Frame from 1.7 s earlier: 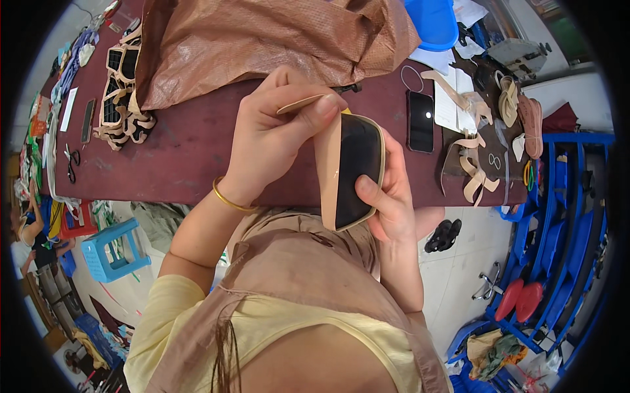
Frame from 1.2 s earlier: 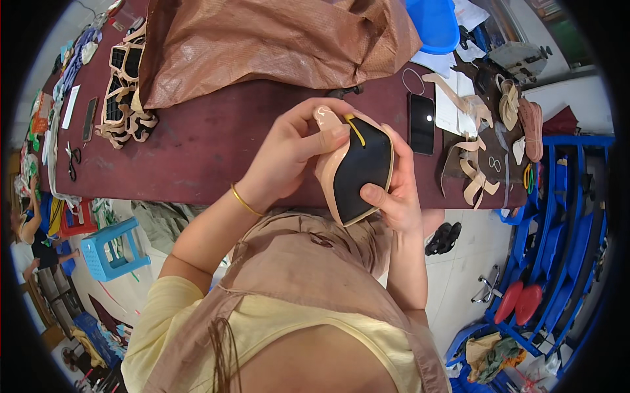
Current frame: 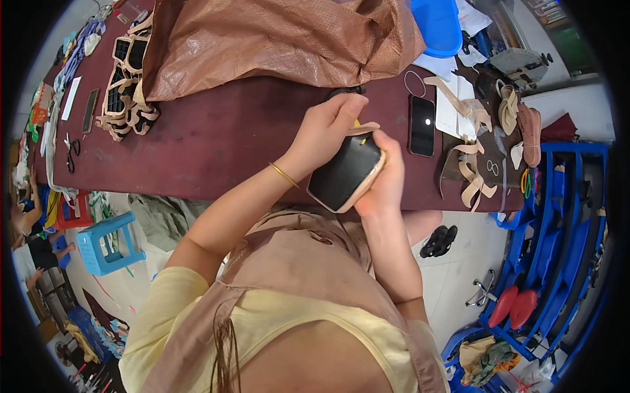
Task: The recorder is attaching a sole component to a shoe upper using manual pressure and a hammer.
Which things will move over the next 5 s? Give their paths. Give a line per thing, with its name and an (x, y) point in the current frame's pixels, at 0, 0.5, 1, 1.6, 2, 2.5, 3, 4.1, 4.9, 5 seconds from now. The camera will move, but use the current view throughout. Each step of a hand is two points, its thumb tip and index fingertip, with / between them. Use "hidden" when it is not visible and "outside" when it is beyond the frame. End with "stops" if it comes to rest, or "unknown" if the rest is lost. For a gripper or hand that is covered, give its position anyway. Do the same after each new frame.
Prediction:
black plastic sole block: (345, 172) (320, 192) (379, 153) (328, 152) (312, 133) (303, 145) (342, 129) (324, 160) (305, 174) (300, 161)
beige leather strip: (359, 194) (290, 194) (341, 159) (325, 113) (304, 84) (298, 138) (338, 98) (332, 120) (310, 190) (308, 133)
left hand: (361, 110)/(364, 102) (336, 97)/(373, 122) (359, 176)/(354, 122) (264, 99)/(346, 112) (254, 84)/(336, 93) (275, 92)/(297, 111) (330, 153)/(333, 169) (311, 127)/(319, 119) (307, 140)/(307, 138) (294, 132)/(294, 129)
right hand: (382, 134)/(360, 127) (308, 209)/(315, 182) (428, 159)/(408, 133) (329, 171)/(319, 184) (335, 174)/(320, 176) (313, 164)/(329, 154) (349, 150)/(362, 144) (358, 136)/(344, 133) (319, 141)/(327, 140) (327, 128)/(336, 118)

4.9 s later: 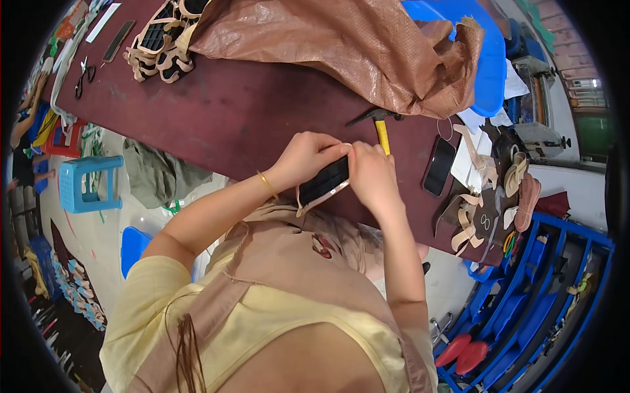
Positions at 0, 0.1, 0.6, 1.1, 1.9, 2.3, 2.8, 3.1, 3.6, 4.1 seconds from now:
black plastic sole block: (327, 179) (325, 164) (311, 148) (307, 146) (309, 147) (306, 144) (312, 166) (311, 163) (160, 9) hidden
beige leather strip: (327, 196) (342, 140) (325, 127) (314, 162) (327, 127) (318, 133) (254, 68) (215, 33) outside hidden
yellow-handled hammer: (382, 136) (382, 136) (338, 135) (326, 134) (335, 179) (362, 147) (379, 147) stops
brown woven sack: (346, 44) (346, 44) (346, 44) (346, 44) (346, 44) (346, 44) (346, 44) (346, 44) (346, 44) (348, 9)
left hand: (342, 148)/(340, 145) (330, 135)/(328, 131) (290, 171)/(291, 170) (293, 165)/(291, 164) (292, 172)/(291, 171) (296, 156)/(296, 156) (308, 156)/(308, 155) (304, 151)/(305, 152) outside outside
right hand: (352, 152)/(357, 153) (361, 143)/(372, 135) (349, 151)/(350, 131) (335, 154)/(331, 138) (342, 192)/(340, 182) (358, 166)/(361, 145) (320, 143)/(315, 155) (322, 142)/(314, 157) (393, 24)/(425, 5) (369, 68)/(372, 59)

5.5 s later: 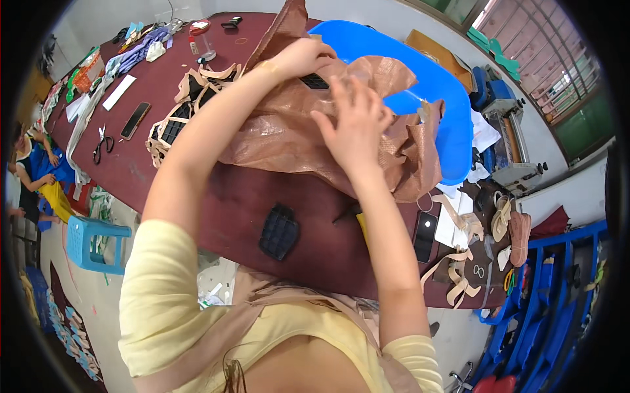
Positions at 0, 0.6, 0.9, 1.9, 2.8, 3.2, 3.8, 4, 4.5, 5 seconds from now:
brown woven sack: (320, 123) (333, 103) (333, 93) (421, 147) stops
black plastic sole block: (280, 233) (280, 233) (280, 233) (280, 233) (280, 233) (280, 233) (334, 256) (378, 258) (366, 222) (365, 221)
black plastic sole block: (314, 80) (297, 31) (285, 62) (245, 206) (237, 199) stops
beige leather strip: hidden hidden hidden hidden (387, 221) (330, 218) (371, 286) (316, 270) (345, 251) (349, 248)
left hand: (331, 63)/(333, 55) (293, 18)/(294, 14) outside (257, 231)/(259, 218) (325, 233)/(334, 235) (328, 246)/(338, 224) (329, 244)/(342, 233) (357, 246)/(368, 237) (353, 212)/(368, 206) (355, 216)/(365, 206)
right hand: (324, 111)/(337, 93) (347, 142)/(345, 131) (404, 90)/(409, 90) (387, 164)/(388, 156) (385, 248)/(381, 243) (313, 265)/(315, 244) (402, 272)/(393, 250) (308, 278)/(309, 247) (365, 260)/(374, 259) (363, 252)/(372, 253)

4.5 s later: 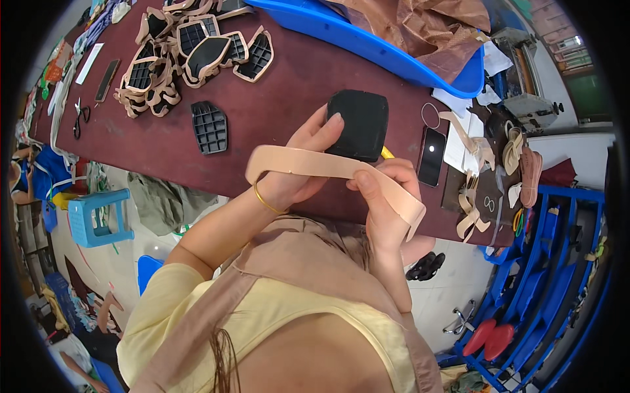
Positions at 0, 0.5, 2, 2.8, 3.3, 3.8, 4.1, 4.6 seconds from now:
black plastic sole block: (355, 125) (355, 124) (357, 176) (422, 136) (396, 147) (379, 169) (376, 179) (357, 172)
beige leather strip: (335, 166) (339, 163) (333, 230) (382, 177) (360, 179) (344, 192) (343, 195) (329, 193)
left hand: (337, 114)/(359, 108) (341, 119)/(355, 108) (334, 185)/(354, 145) (360, 160)/(346, 80) (334, 112)/(347, 102) (368, 116)/(376, 108) (366, 141)/(374, 135) (343, 120)/(361, 131)
right hand: (361, 176)/(372, 175) (358, 167)/(369, 168) (410, 169)/(413, 160) (431, 142)/(457, 113) (411, 143)/(420, 116) (386, 168)/(394, 116) (378, 186)/(384, 117) (371, 179)/(381, 121)

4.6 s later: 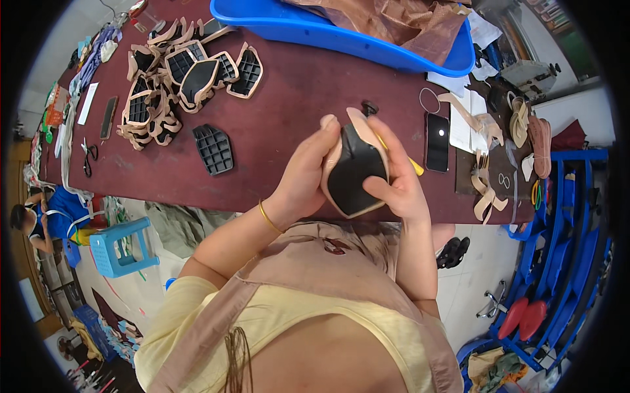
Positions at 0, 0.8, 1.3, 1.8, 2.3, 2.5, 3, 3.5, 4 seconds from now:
black plastic sole block: (354, 172) (357, 166) (364, 162) (388, 141) (391, 145) (355, 157) (339, 152) (327, 138) (337, 131)
beige leather strip: (332, 196) (368, 198) (379, 145) (356, 174) (349, 156) (339, 163) (343, 108) (322, 85) (343, 95)
left hand: (334, 123)/(354, 130) (361, 104)/(371, 99) (337, 102)/(367, 115) (351, 128)/(361, 111) (376, 173)/(367, 118) (324, 110)/(364, 134) (303, 90)/(364, 109) (281, 77)/(359, 95) (308, 101)/(319, 117)
right hand: (371, 177)/(373, 117) (399, 124)/(374, 121) (399, 159)/(381, 139) (436, 136)/(420, 115) (440, 147)/(423, 128) (351, 203)/(361, 191) (345, 175)/(339, 194) (351, 174)/(336, 168) (345, 155)/(352, 150)

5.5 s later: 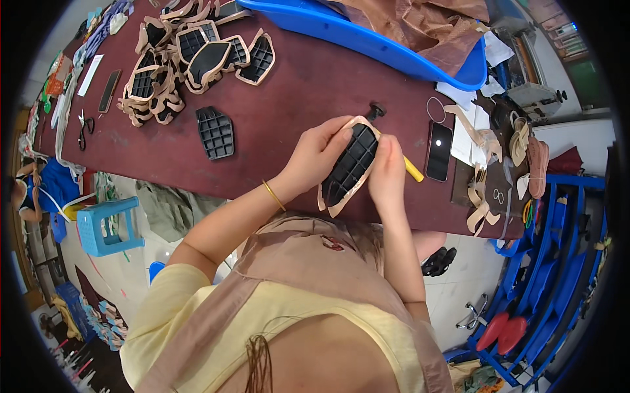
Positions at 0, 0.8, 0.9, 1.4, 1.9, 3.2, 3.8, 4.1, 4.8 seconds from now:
yellow-handled hammer: (404, 161) (379, 142) (380, 141) (357, 167) (357, 178) (392, 150) stops
black plastic sole block: (349, 165) (319, 162) (321, 161) (320, 161) (318, 159) (271, 85) (220, 72) stops
beige leather strip: (366, 122) (330, 137) (335, 138) (330, 137) (331, 135) (286, 84) (209, 88) stops
beige leather strip: hidden hidden hidden hidden hidden (484, 199) (491, 213) (468, 162) (456, 153)
left hand: (347, 133)/(354, 123) (309, 138)/(310, 123) (291, 154)/(302, 136) (298, 184)/(301, 180) (297, 182)/(301, 178) (263, 84)/(268, 80) (263, 84)/(265, 73) (362, 163)/(368, 160) (466, 181)/(472, 168)
right hand: (384, 139)/(373, 140) (377, 136)/(385, 124) (382, 140)/(388, 126) (366, 168)/(368, 158) (360, 183)/(360, 164) (363, 142)/(361, 137) (476, 169)/(480, 171) (462, 160)/(463, 159) (474, 155)/(469, 162)

